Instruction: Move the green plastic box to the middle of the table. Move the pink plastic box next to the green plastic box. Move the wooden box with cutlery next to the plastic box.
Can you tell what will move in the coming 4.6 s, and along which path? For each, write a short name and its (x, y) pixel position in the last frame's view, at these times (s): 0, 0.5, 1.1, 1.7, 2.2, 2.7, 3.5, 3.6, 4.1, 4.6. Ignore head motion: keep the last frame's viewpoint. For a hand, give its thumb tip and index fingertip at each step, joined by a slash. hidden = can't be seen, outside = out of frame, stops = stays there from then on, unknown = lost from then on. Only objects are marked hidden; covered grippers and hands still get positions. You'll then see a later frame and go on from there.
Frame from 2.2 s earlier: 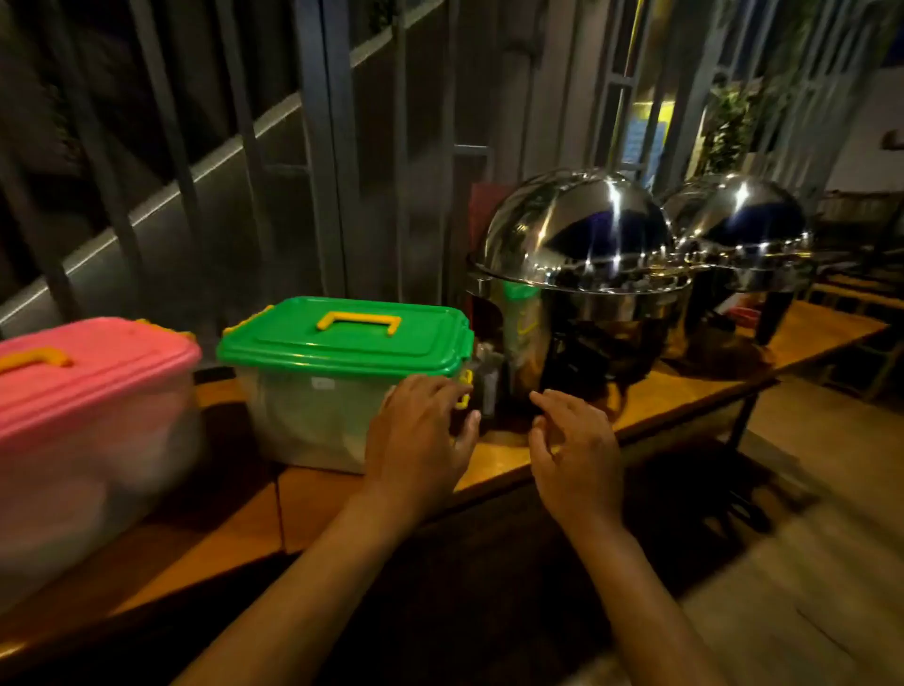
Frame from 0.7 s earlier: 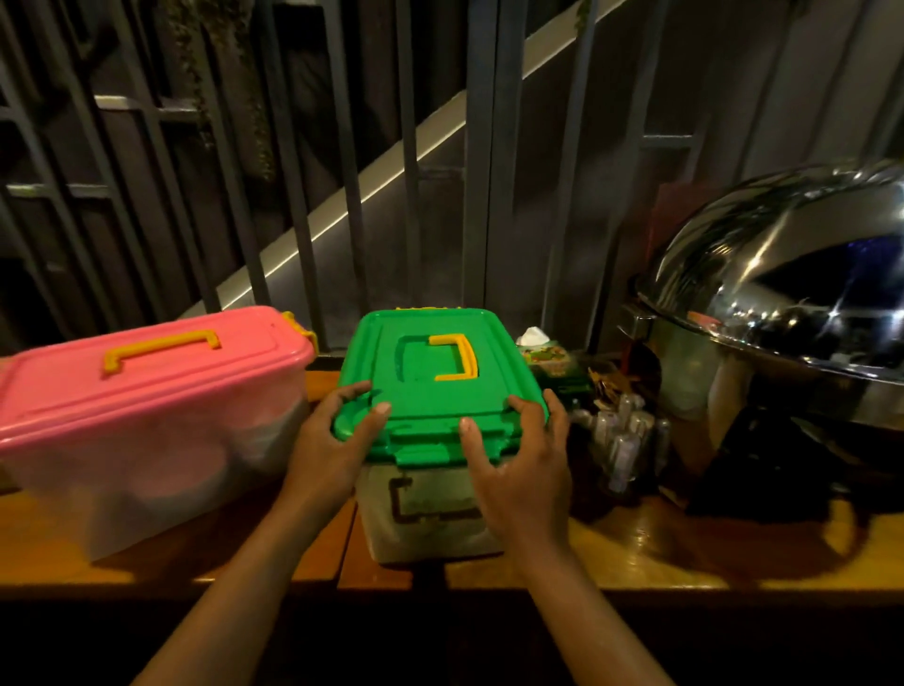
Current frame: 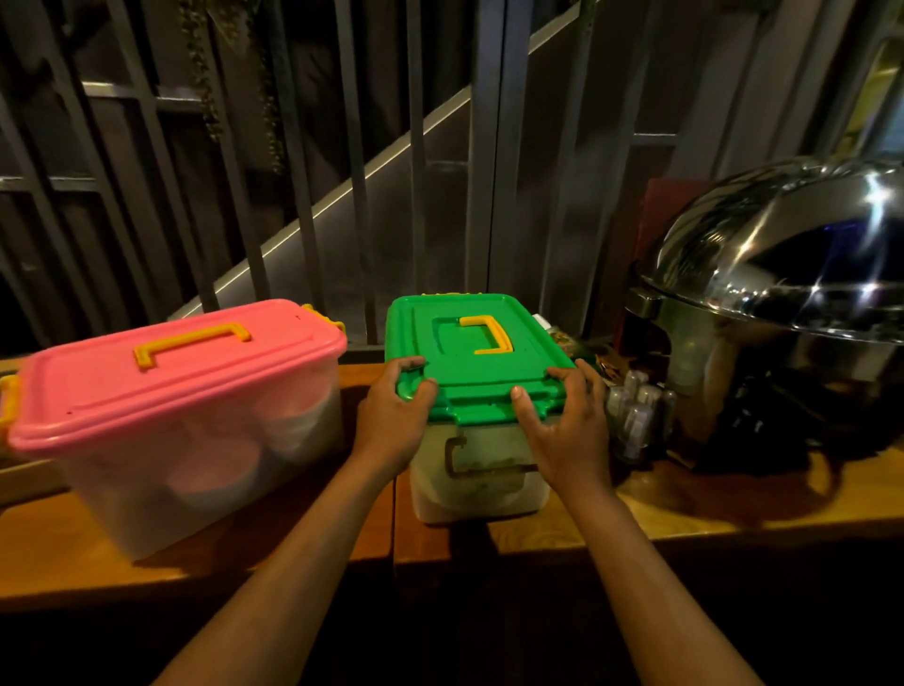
plastic box with pink lid: (191, 413) (191, 413) (159, 416) (199, 407) (253, 415) (300, 412) (300, 420) (295, 408) (258, 409) (258, 409)
left hand: (430, 383)/(430, 363) (367, 414)/(368, 395) (9, 430)/(8, 400) (6, 369)/(18, 348) (128, 389)/(128, 358) (202, 391)/(170, 360) (163, 413)/(147, 389) (116, 432)/(105, 401) outside outside
right hand: (519, 392)/(547, 377) (462, 404)/(486, 369) (133, 429)/(151, 391) (7, 444)/(52, 409) (202, 444)/(220, 409) (265, 430)/(313, 395) (232, 427)/(271, 395) (167, 429)/(206, 394) outside outside

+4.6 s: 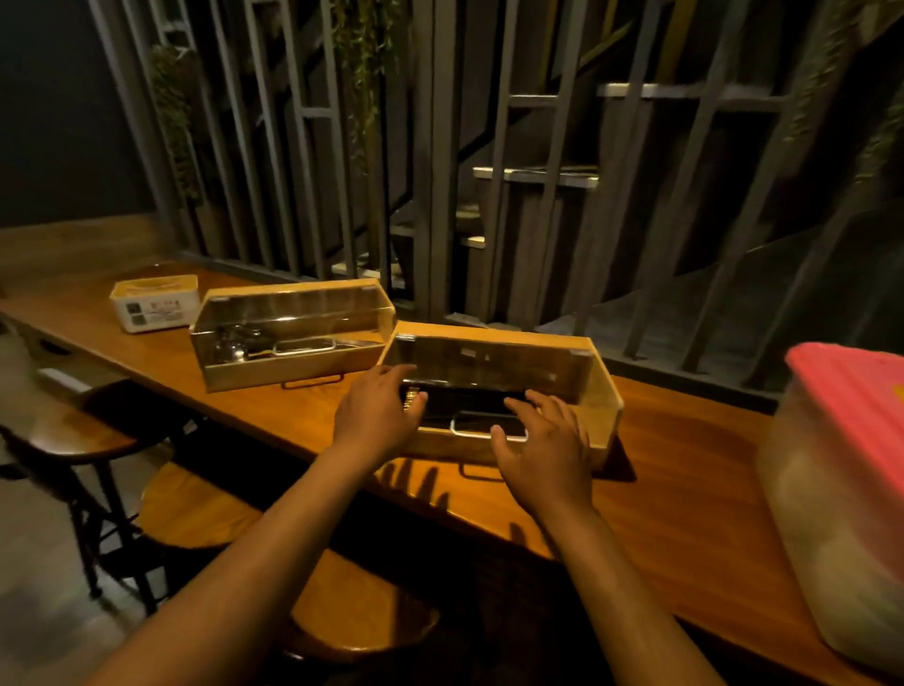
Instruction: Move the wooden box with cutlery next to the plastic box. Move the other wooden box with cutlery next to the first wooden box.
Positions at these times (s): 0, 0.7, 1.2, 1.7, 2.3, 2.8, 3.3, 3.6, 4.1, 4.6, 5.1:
wooden cutlery box with black chopsticks: (497, 399) (502, 409) (499, 420) (522, 424) (633, 463) (654, 475) (647, 467) (668, 449) stops
left hand: (425, 395)/(411, 366) (409, 385)/(398, 366) (414, 362)/(404, 359) (456, 391)/(449, 387) (606, 440)/(584, 425) (640, 459)/(609, 442) (594, 460)/(581, 440) (420, 443)/(418, 401) (195, 392)/(196, 361) (166, 340)/(163, 318) (218, 292)/(223, 290)
right hand: (497, 427)/(507, 399) (476, 404)/(499, 388) (411, 441)/(456, 392) (485, 464)/(531, 409) (673, 542)/(715, 467) (721, 565)/(755, 483) (686, 530)/(715, 469) (480, 449)/(507, 409) (254, 387)/(280, 358) (203, 342)/(225, 319) (197, 330)/(224, 309)

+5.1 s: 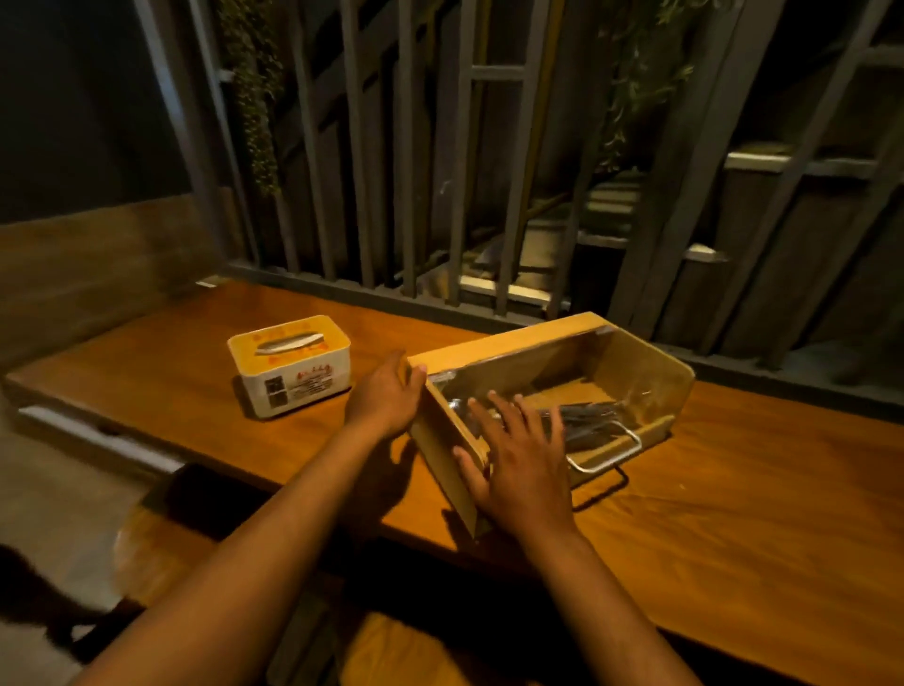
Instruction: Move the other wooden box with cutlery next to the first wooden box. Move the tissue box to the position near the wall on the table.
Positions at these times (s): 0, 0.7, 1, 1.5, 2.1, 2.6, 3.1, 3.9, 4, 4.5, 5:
wooden cutlery box with metal spoons: (544, 410) (539, 425) (607, 449) (786, 497) outside outside outside stops
white tissue box with yellow top: (291, 365) (291, 365) (291, 365) (291, 365) (291, 365) (291, 365) (291, 365) (291, 365) (291, 365) (279, 375) (344, 388)
left hand: (420, 366)/(404, 356) (487, 428)/(473, 413) (581, 459)/(564, 442) (794, 509)/(737, 485) outside/(866, 491) outside/(903, 512) (880, 533)/(832, 491) (269, 469)/(254, 427) (252, 454)/(234, 414) (231, 369)/(219, 357) (299, 384)/(288, 359)
right hand: (459, 452)/(472, 404) (561, 511)/(595, 448) (674, 542)/(705, 472) outside outside outside outside (342, 455)/(350, 405) (329, 440)/(336, 393) (304, 380)/(312, 338) (356, 404)/(370, 366)

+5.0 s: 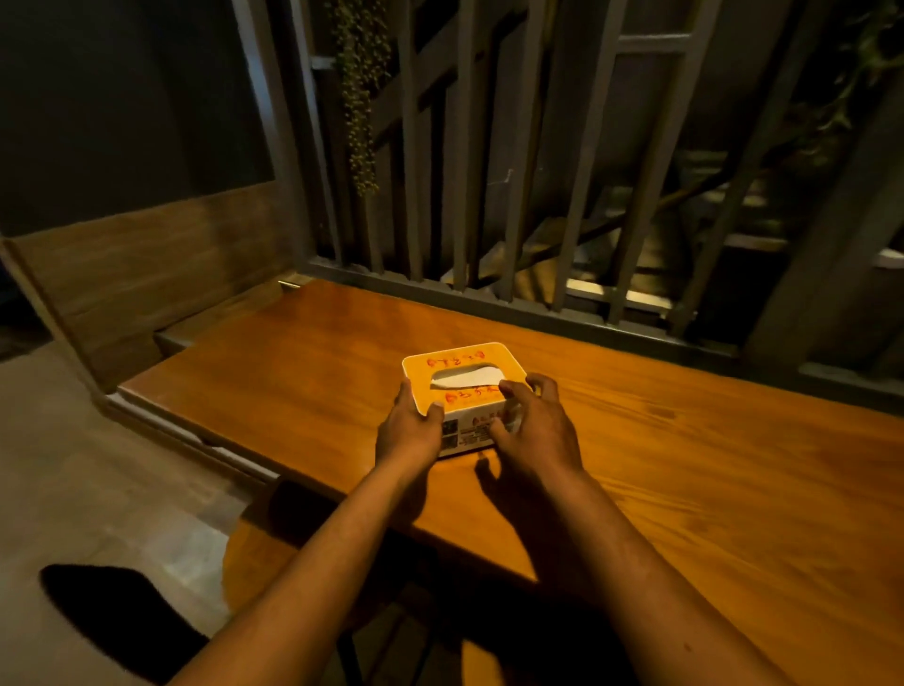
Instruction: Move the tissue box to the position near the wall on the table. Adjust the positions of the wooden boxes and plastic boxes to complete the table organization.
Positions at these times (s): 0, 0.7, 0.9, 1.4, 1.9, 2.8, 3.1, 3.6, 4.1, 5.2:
white tissue box with yellow top: (465, 396) (775, 512) (858, 535) (864, 518) (830, 420) (860, 399) (877, 407) stops
left hand: (441, 399)/(424, 370) (816, 541)/(763, 477) outside/(859, 504) outside/(888, 490) (840, 431)/(824, 385) (895, 437)/(888, 373) outside outside outside outside
right hand: (497, 422)/(510, 380) (903, 595)/outside outside outside outside outside outside outside outside outside

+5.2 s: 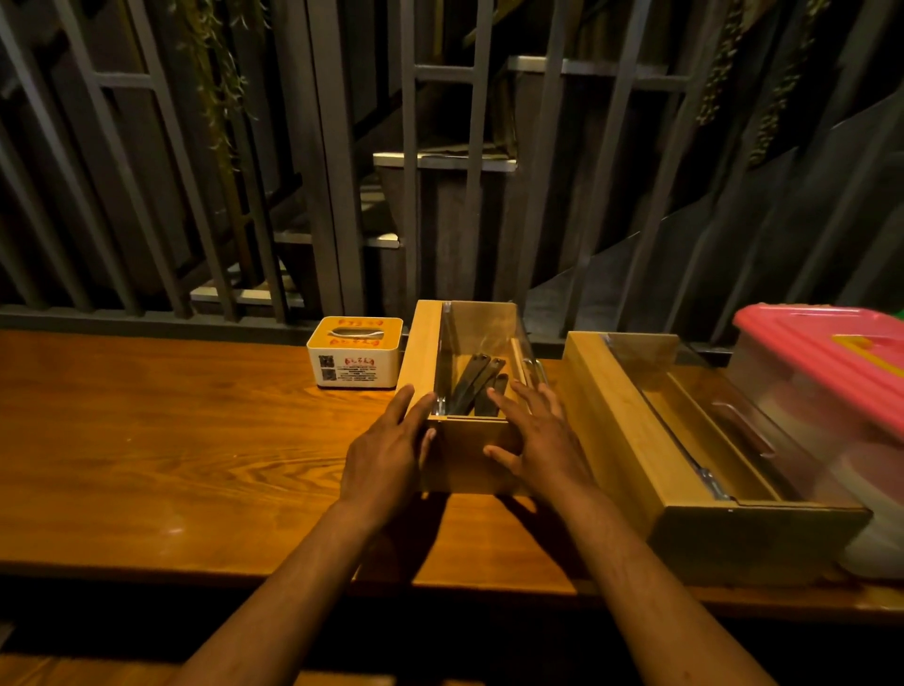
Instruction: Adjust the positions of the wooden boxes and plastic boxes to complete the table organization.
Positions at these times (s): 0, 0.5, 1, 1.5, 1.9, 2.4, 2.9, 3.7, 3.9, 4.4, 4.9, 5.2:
plastic box with pink lid: (833, 417) (833, 417) (833, 417) (833, 417) (833, 417) (833, 417) (833, 417) (833, 417) (833, 417) (833, 417) (820, 423) (805, 406)
wooden cutlery box with black chopsticks: (695, 453) (695, 453) (647, 434) (616, 423) (608, 405) (617, 401) (626, 403) (649, 405) (660, 410) stops
left hand: (432, 430)/(428, 390) (472, 451)/(466, 399) (765, 503)/(722, 445) (703, 492)/(686, 438) (669, 451)/(657, 406) (663, 446)/(650, 402) (656, 446)/(655, 400) (664, 445)/(656, 398) (708, 440)/(697, 389) outside outside outside
right hand: (490, 447)/(495, 385) (520, 426)/(524, 376) (775, 494)/(759, 436) (742, 511)/(738, 433) (705, 470)/(703, 402) (702, 466)/(699, 398) (697, 462)/(692, 397) (705, 461)/(700, 397) (761, 424)/(748, 374) outside outside outside

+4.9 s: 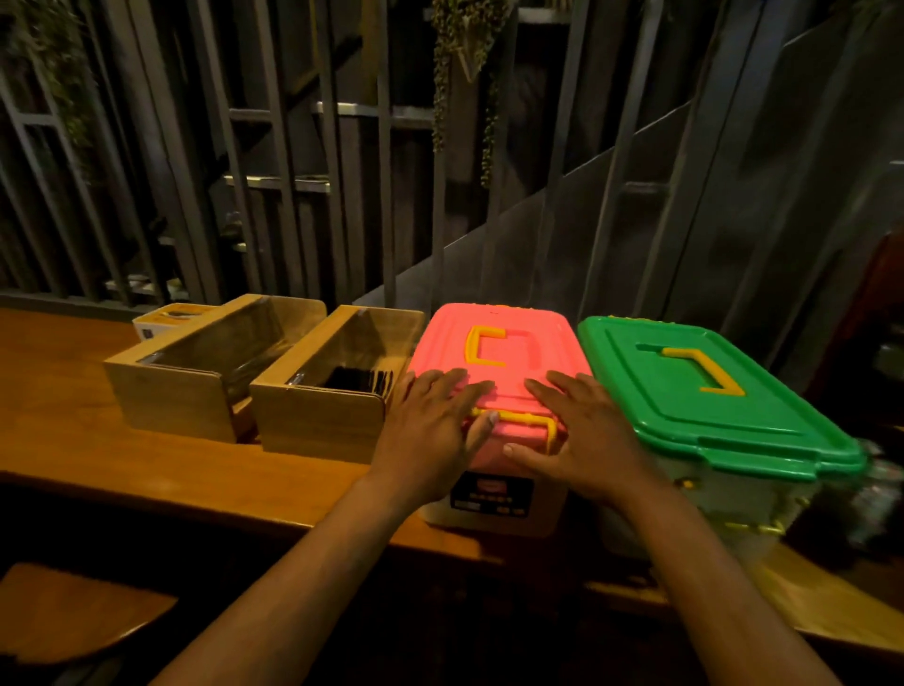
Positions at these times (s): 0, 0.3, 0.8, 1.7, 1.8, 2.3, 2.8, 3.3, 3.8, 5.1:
plastic box with green lid: (713, 429) (713, 429) (713, 429) (713, 429) (713, 429) (713, 429) (673, 432) (648, 403) (630, 382) (636, 372)
plastic box with pink lid: (494, 407) (494, 393) (491, 365) (490, 358) (490, 359) (503, 363) stops
left hand: (491, 411)/(487, 382) (491, 388)/(487, 363) (486, 353)/(484, 336) (484, 350)/(479, 329) (486, 359)/(482, 333) (624, 415)/(618, 382) (750, 461)/(700, 417) (720, 420)/(672, 383) (667, 386)/(634, 359) (673, 374)/(643, 339)
right hand: (510, 443)/(526, 378) (516, 426)/(518, 350) (507, 391)/(512, 327) (506, 383)/(516, 323) (508, 388)/(520, 331) (663, 403)/(668, 363) (769, 495)/(758, 413) (730, 438)/(726, 376) (685, 406)/(685, 354) (700, 398)/(698, 346)

